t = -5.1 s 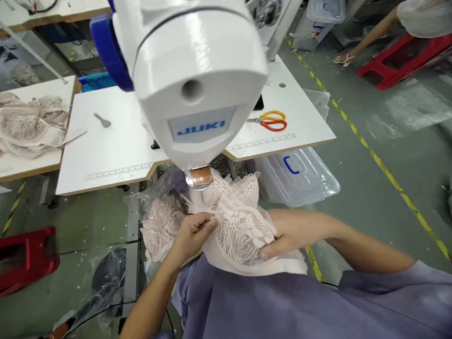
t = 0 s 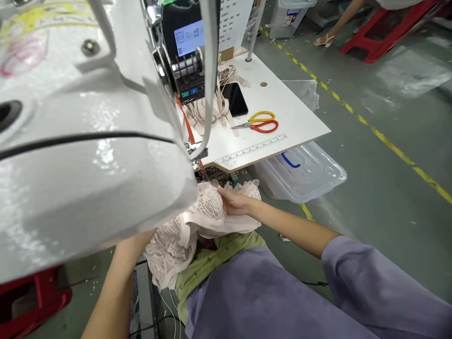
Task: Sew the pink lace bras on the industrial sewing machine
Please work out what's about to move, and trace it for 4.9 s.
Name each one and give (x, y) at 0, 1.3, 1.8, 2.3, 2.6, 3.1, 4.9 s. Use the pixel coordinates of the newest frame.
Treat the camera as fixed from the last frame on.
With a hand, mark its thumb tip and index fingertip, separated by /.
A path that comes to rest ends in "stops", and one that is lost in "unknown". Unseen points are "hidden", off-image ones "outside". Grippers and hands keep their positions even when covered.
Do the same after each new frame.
pink lace bra: (208, 212) (196, 245) (189, 233) (198, 229) (199, 226) (207, 225) (240, 236)
pink lace bra: (168, 256) (168, 256) (168, 256) (168, 256) (168, 256) (168, 256) (193, 309)
left hand: (165, 205)/(151, 206) (182, 220)/(176, 232) (169, 213)/(166, 222) (162, 216)/(159, 228) (162, 223)/(160, 218) (194, 242)/(189, 230) (191, 263)/(197, 261)
right hand: (217, 187)/(199, 196) (192, 216)/(210, 221) unknown

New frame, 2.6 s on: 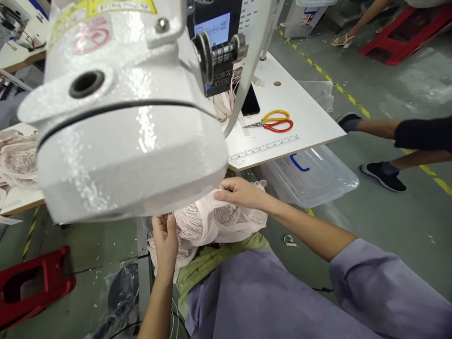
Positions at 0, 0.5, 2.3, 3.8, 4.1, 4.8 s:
pink lace bra: (210, 217) (216, 218) (249, 230) stops
pink lace bra: (170, 249) (170, 249) (213, 280) (211, 220) (207, 220) (218, 221)
left hand: (171, 214)/(168, 210) (199, 236)/(194, 224) (197, 255)/(203, 255) (180, 201)/(175, 211) (178, 205)/(169, 217) (176, 203)/(165, 220)
right hand: (212, 198)/(233, 195) (221, 208)/(237, 207) (229, 311)/(230, 297) (202, 193)/(202, 184) unknown

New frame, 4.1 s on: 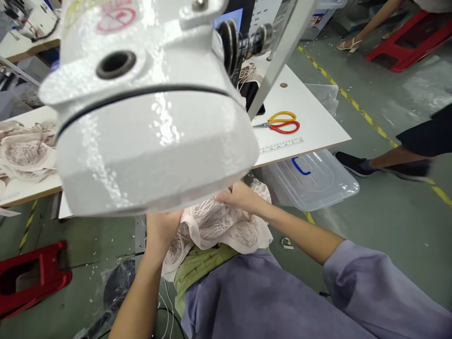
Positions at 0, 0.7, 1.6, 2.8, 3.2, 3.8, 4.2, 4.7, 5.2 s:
pink lace bra: (210, 219) (221, 220) (216, 227) (215, 212) (217, 207) (232, 220) (217, 231) (217, 222) (215, 217)
left hand: (181, 202)/(171, 214) (178, 200)/(167, 218) (198, 215)/(190, 225) (176, 200)/(165, 205) (180, 194)/(173, 197) (204, 233)/(202, 217) (197, 215)/(194, 227) (180, 198)/(178, 196) (177, 203)/(175, 206)

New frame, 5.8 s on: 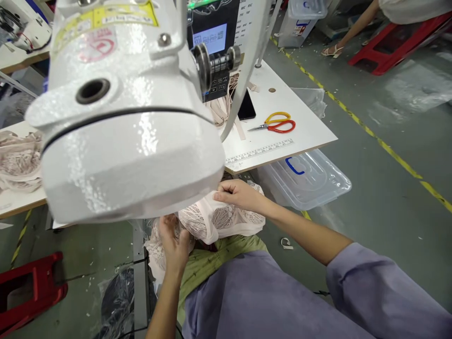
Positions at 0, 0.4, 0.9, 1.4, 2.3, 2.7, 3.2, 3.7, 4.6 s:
pink lace bra: (212, 217) (213, 214) (232, 212) (225, 215) (250, 204) stops
pink lace bra: (155, 250) (155, 250) (155, 250) (158, 256) hidden hidden (210, 217) (207, 221) hidden
right hand: (212, 198)/(228, 200) (224, 203)/(237, 209) (266, 197)/(267, 188) (217, 224)/(219, 201) (233, 295)/(248, 294) (236, 247)/(221, 216) (197, 199)/(215, 202) unknown

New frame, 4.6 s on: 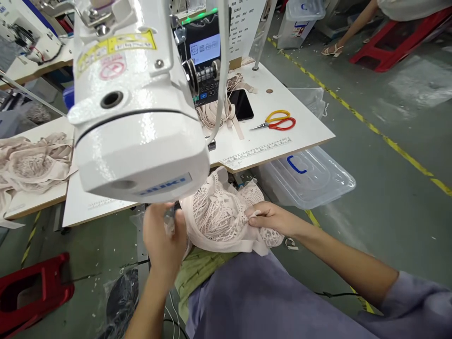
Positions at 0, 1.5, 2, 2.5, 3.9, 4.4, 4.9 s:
pink lace bra: (219, 218) hidden hidden (259, 295) (208, 208) (207, 208) (209, 204)

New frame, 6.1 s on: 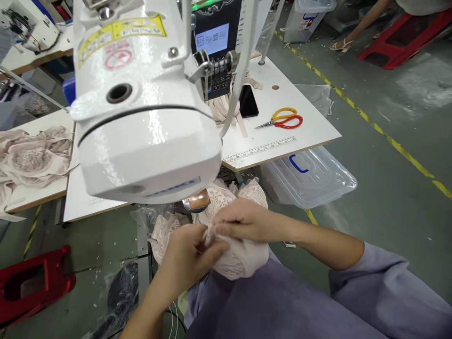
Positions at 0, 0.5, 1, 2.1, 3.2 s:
pink lace bra: (233, 247) (209, 214) (209, 212) (231, 205) (225, 218)
left hand: (221, 239)/(212, 240) (181, 199)/(176, 212) (175, 200)/(173, 209) (199, 231)/(196, 213) (176, 249)/(165, 242)
right hand: (213, 232)/(216, 241) (196, 194)/(219, 194) (202, 193)/(220, 196) (269, 184)/(279, 194) (223, 219)/(224, 199)

